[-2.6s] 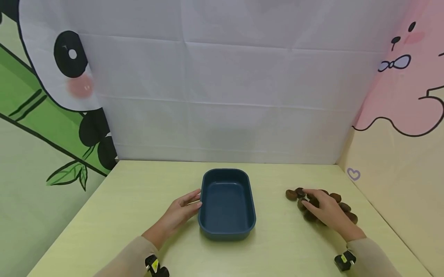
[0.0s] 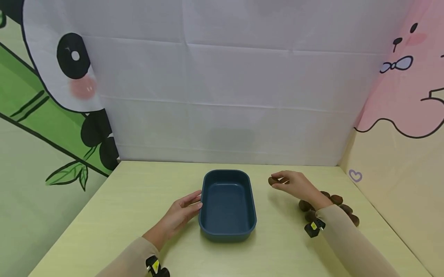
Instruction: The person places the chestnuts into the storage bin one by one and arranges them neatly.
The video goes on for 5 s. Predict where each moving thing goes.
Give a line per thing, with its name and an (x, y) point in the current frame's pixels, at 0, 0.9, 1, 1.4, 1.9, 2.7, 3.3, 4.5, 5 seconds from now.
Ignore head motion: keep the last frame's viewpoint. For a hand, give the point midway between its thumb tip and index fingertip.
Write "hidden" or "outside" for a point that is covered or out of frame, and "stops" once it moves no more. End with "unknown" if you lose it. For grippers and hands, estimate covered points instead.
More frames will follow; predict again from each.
brown chestnut: (273, 182) (228, 176) (225, 177) (217, 184) stops
right hand: (265, 180) (221, 175) (218, 177) (210, 183) (206, 185) (212, 177) (234, 169) (295, 202) (294, 204)

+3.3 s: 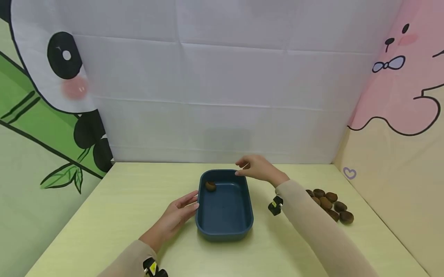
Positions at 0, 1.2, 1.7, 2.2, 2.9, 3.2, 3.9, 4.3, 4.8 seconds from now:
brown chestnut: (300, 204) (300, 204) (299, 204) (299, 202) (277, 184) (254, 178) (215, 182) (209, 187) (209, 191)
right hand: (229, 169) (290, 200) (289, 203) (289, 200) (268, 182) (246, 177) (208, 181) (202, 187) (200, 190)

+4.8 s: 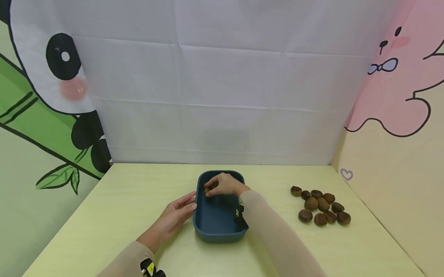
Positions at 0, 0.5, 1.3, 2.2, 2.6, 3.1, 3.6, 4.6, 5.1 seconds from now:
brown chestnut: (296, 191) (296, 191) (296, 191) (296, 191) (296, 191) (294, 190) (293, 186) (244, 174) (215, 186)
right hand: (199, 190) (198, 191) (205, 180) (272, 176) (286, 186) (286, 190) (284, 185) (236, 176) (208, 187)

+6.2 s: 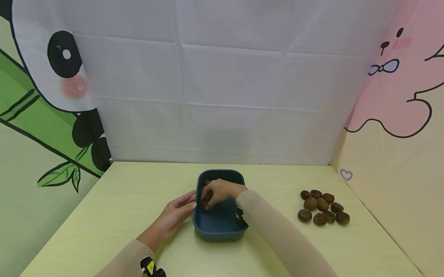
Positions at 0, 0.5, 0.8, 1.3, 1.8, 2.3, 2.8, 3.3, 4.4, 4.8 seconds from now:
brown chestnut: (305, 215) (305, 215) (305, 215) (305, 215) (305, 215) (305, 215) (305, 215) (304, 216) (253, 193) (226, 199)
right hand: (198, 203) (201, 200) (201, 197) (213, 186) (243, 184) (279, 202) (295, 214) (294, 216) (244, 193) (218, 199)

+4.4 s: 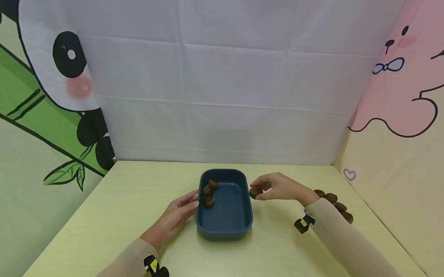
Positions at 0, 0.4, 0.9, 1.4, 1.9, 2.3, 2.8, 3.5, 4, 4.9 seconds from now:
brown chestnut: (255, 192) (228, 198) (213, 206) (210, 209) (209, 211) stops
right hand: (247, 193) (220, 198) (205, 207) (202, 209) (202, 209) (212, 203) (241, 192) (292, 197) (306, 201) (304, 203)

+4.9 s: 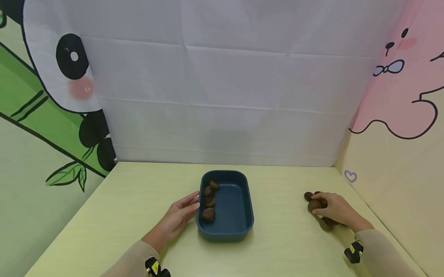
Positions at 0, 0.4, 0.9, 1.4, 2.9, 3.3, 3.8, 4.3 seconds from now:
brown chestnut: (314, 206) (311, 201) (286, 195) (250, 200) (211, 224) stops
right hand: (305, 205) (300, 199) (278, 193) (242, 199) (202, 226) (202, 226) (208, 221) (243, 200)

